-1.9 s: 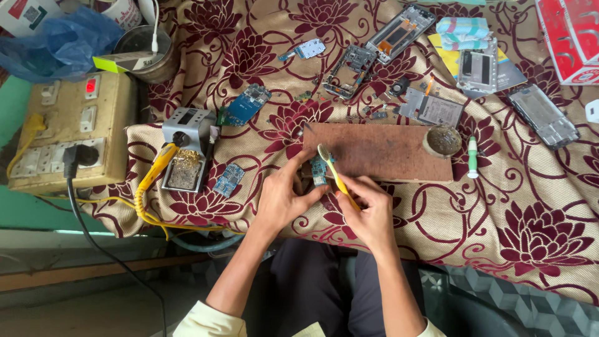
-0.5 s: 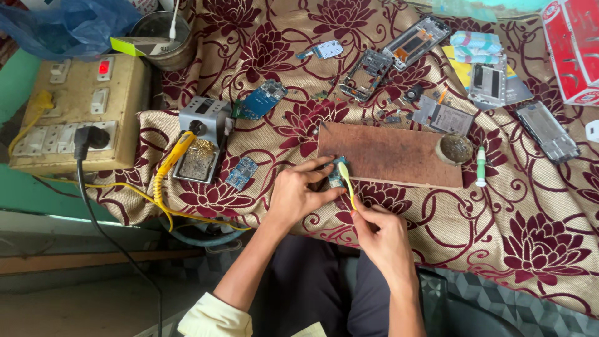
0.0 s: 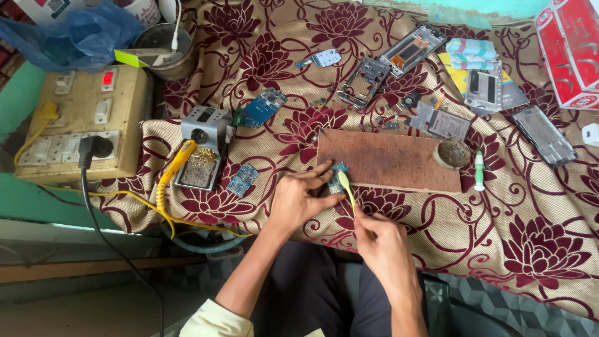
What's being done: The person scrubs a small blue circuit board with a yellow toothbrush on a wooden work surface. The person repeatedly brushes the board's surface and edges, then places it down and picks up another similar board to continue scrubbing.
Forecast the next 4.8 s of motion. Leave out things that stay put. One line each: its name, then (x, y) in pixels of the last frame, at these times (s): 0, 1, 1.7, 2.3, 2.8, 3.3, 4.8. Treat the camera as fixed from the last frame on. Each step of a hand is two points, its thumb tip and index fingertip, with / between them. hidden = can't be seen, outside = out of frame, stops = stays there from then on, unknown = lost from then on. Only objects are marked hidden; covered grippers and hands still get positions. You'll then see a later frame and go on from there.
yellow toothbrush: (352, 198) (350, 200) (348, 194) (351, 191) (349, 187) (347, 184) (360, 187)
right hand: (356, 220)/(355, 206) (354, 221)/(350, 206) (353, 216)/(352, 210) (359, 215)/(356, 204) (358, 214)/(355, 213) (353, 206)/(352, 203) (374, 221)/(367, 197)

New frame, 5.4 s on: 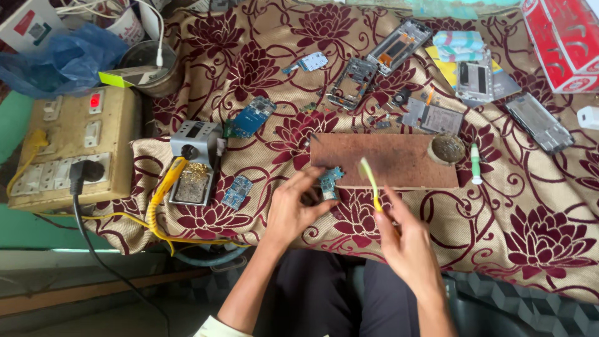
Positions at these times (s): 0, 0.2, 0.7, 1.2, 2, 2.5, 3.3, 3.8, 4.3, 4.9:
yellow toothbrush: (375, 192) (375, 166) (365, 175) (361, 176) (354, 171) (345, 179) (352, 175) (358, 175) (346, 175) (347, 175)
small blue circuit board: (329, 183) (330, 186) (332, 191) (331, 192) (327, 197) (326, 203) (326, 198) (327, 193) (328, 197) (326, 202)
left hand: (333, 206)/(322, 171) (336, 211)/(311, 159) (333, 215)/(312, 157) (338, 212)/(309, 157) (320, 187)/(324, 187) (320, 188)/(320, 195) (323, 203)/(328, 197) (325, 201)/(327, 191) (330, 201)/(324, 192) (326, 203)/(322, 194)
right hand: (378, 216)/(385, 189) (348, 189)/(357, 170) (338, 195)/(338, 177) (339, 194)/(336, 177) (336, 192)/(335, 200) (336, 203)/(332, 207) (338, 198)/(339, 212) (340, 193)/(339, 205) (333, 195)/(340, 197) (335, 193)/(337, 205)

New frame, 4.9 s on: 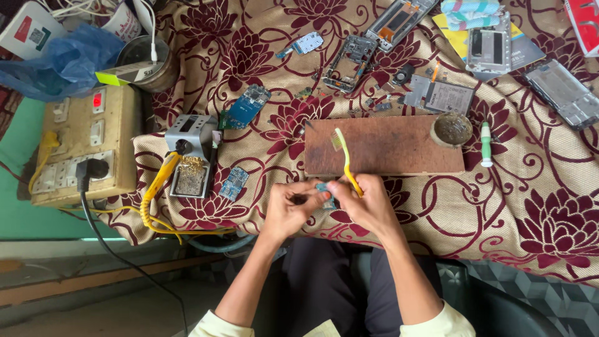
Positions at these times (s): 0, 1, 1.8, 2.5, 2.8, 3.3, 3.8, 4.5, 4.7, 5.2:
yellow toothbrush: (347, 166) (377, 154) (354, 155) (345, 186) (338, 177) (342, 177) (340, 175) (340, 172) (341, 174) (347, 169)
small blue circuit board: (326, 194) (320, 177) (317, 163) (327, 167) stops
left hand: (325, 195)/(323, 186) (316, 179)/(310, 164) (330, 181)/(299, 152) (322, 190)/(317, 166) (323, 191)/(317, 167) (329, 188)/(318, 167) stops
right hand: (335, 185)/(339, 197) (370, 162)/(354, 159) (356, 169)/(347, 160) (357, 214)/(351, 200) (346, 206)/(341, 187) (356, 205)/(348, 188) (358, 207)/(347, 186) (351, 197)/(344, 182) (354, 207)/(345, 182) (363, 196)/(354, 181)

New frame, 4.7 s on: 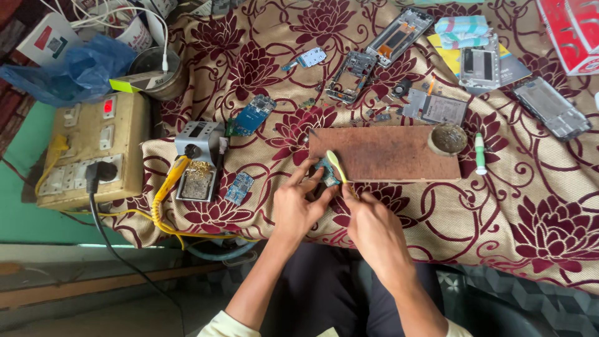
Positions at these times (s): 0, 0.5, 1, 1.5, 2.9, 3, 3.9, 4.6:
yellow toothbrush: (343, 179) (349, 174) (341, 181) (346, 184) (345, 191) (350, 186) (364, 171) (359, 166)
small blue circuit board: (328, 171) (327, 171) (326, 173) (328, 174) (325, 174) (327, 172) (327, 178) (334, 191)
left hand: (334, 191)/(321, 172) (333, 192)/(320, 173) (331, 193)/(320, 176) (332, 194)/(320, 177) (331, 193)/(318, 174) (330, 193)/(317, 175) (332, 200)/(320, 172) (332, 215)/(317, 162)
right hand: (355, 211)/(347, 187) (365, 200)/(356, 186) (351, 206)/(345, 195) (356, 207)/(346, 200) (358, 206)/(354, 195) (363, 212)/(352, 199) (374, 195)/(370, 177) (343, 192)/(341, 178)

